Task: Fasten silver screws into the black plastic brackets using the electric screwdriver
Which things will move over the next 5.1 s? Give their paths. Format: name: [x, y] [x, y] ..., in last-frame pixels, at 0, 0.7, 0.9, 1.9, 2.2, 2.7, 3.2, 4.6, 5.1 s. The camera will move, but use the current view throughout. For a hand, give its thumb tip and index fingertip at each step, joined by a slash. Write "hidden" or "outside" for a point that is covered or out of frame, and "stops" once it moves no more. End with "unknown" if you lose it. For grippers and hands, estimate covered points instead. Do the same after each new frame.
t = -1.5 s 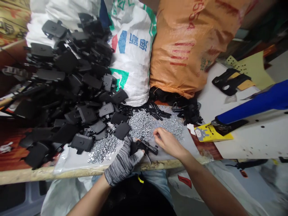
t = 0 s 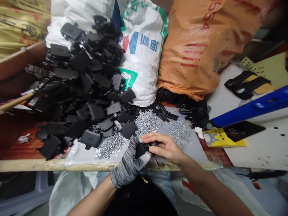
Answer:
blue electric screwdriver: [254, 108] [254, 108] [254, 108] [254, 108] [254, 108] [254, 108] [212, 114] [281, 119] [281, 119]
black plastic bracket assembly: [144, 149] [143, 148] [141, 148] [121, 146] [126, 148] [143, 149] [154, 149] [153, 148] hidden
left hand: [148, 152]/[145, 139] [147, 149]/[143, 141] [145, 151]/[144, 143] [118, 146]/[120, 138] [132, 151]/[133, 140] [148, 153]/[148, 147] [158, 146]/[150, 146] [142, 140]/[144, 155] unknown
right hand: [149, 149]/[144, 143] [147, 149]/[145, 142] [145, 148]/[144, 143] [131, 142]/[129, 144] [135, 149]/[134, 148] [162, 145]/[164, 145] [176, 123]/[184, 111] [162, 148]/[175, 135] [168, 114]/[168, 110]

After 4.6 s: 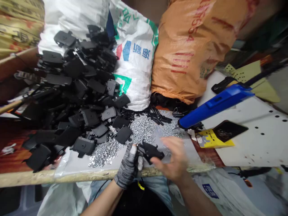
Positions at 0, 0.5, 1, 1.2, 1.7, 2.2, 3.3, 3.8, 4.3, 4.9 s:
blue electric screwdriver: [216, 105] [216, 105] [216, 105] [216, 105] [216, 105] [216, 105] [216, 105] [227, 103] [186, 122] [185, 126]
black plastic bracket: [124, 134] [124, 134] [124, 134] [123, 135] [130, 132] [136, 134] [142, 147] stops
small black plastic rod: hidden hidden hidden hidden [146, 134] [143, 135] hidden [154, 152] hidden hidden
right hand: [156, 153]/[168, 139] [162, 118]/[162, 114] [161, 121]/[160, 119] [162, 121]/[158, 119] [146, 136]/[144, 130] [147, 141]/[144, 131] [150, 151]/[145, 153] [197, 106]/[213, 101] [158, 129]/[162, 121] [154, 136]/[158, 126]

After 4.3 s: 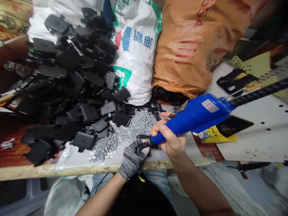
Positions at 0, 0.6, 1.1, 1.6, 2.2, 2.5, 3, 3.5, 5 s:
blue electric screwdriver: [191, 118] [189, 122] [202, 117] [215, 111] stops
black plastic bracket: [143, 143] [142, 144] [142, 145] [141, 133] [141, 118] [144, 133] [143, 155] [132, 162] [120, 144]
black plastic clamp piece: hidden hidden hidden hidden hidden [164, 152] [159, 172] [138, 174] [131, 143]
right hand: [160, 125]/[164, 116] [155, 132]/[160, 122] unknown

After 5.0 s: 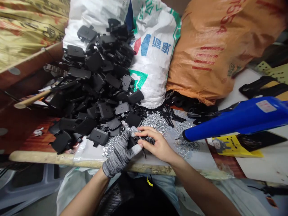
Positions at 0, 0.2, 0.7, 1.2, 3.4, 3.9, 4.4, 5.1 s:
blue electric screwdriver: [236, 120] [236, 120] [236, 120] [286, 124] outside stops
black plastic bracket: [134, 142] [118, 133] [132, 144] [151, 150] hidden hidden hidden hidden
black plastic bracket: [133, 119] [133, 119] [133, 119] [133, 119] [133, 119] [133, 119] [150, 140] [150, 149]
black plastic clamp piece: [145, 143] [127, 133] [147, 144] [165, 158] hidden hidden hidden hidden
left hand: [138, 141]/[136, 134] [121, 134]/[119, 130] [133, 146]/[136, 138] [160, 154]/[153, 150] unknown
right hand: [140, 140]/[138, 136] [141, 141]/[140, 141] [140, 143]/[139, 143] [257, 113]/[281, 114] [177, 119]/[175, 117] [170, 122]/[169, 117] [157, 139]/[152, 128] [161, 151]/[158, 138]

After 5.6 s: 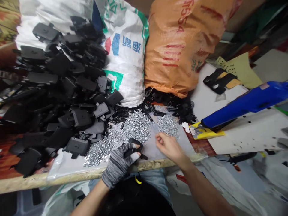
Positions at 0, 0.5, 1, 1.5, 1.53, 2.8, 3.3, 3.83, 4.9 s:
blue electric screwdriver: [245, 105] [245, 105] [245, 105] [192, 106] [198, 104] [175, 127] [187, 116] [223, 102] [223, 102]
black plastic bracket: [134, 148] [140, 149] [139, 148] [137, 147] [137, 147] [135, 147] [136, 145] [137, 133] [141, 159]
small black plastic rod: [144, 157] [150, 154] [150, 151] [148, 150] [148, 150] hidden [147, 150] hidden hidden
left hand: [139, 153]/[139, 146] [145, 153]/[145, 146] [143, 151]/[143, 144] [142, 150]/[141, 144] [142, 150]/[142, 144] [142, 149]/[141, 146] [141, 147]/[133, 136] [138, 124]/[145, 122] [149, 163]/[148, 160]
right hand: [157, 143]/[153, 142] [160, 141]/[156, 140] [179, 122]/[176, 114] [171, 116]/[179, 104] [173, 118]/[180, 104] [140, 140]/[143, 129] [158, 122]/[157, 120] [145, 96]/[143, 94] [148, 147]/[141, 140]

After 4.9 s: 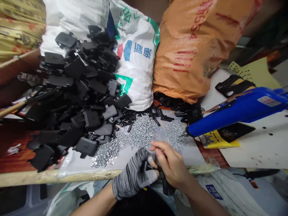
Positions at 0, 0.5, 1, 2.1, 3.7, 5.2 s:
blue electric screwdriver: [238, 111] [238, 111] [238, 111] [238, 111] [237, 109] [209, 111]
black plastic bracket: [149, 164] [134, 161] [136, 150] [127, 171] [142, 155] [141, 153]
black plastic clamp piece: [166, 181] [147, 167] [146, 151] [140, 173] [155, 161] [154, 157]
left hand: [159, 169]/[157, 166] [141, 162]/[139, 161] [141, 152]/[139, 145] [134, 179]/[136, 163] [150, 155]/[146, 153] [143, 150]/[141, 151]
right hand: [158, 152]/[150, 144] [156, 149]/[150, 149] [148, 146]/[147, 146] [134, 173]/[129, 168] [209, 112]/[253, 100] [176, 113]/[180, 112]

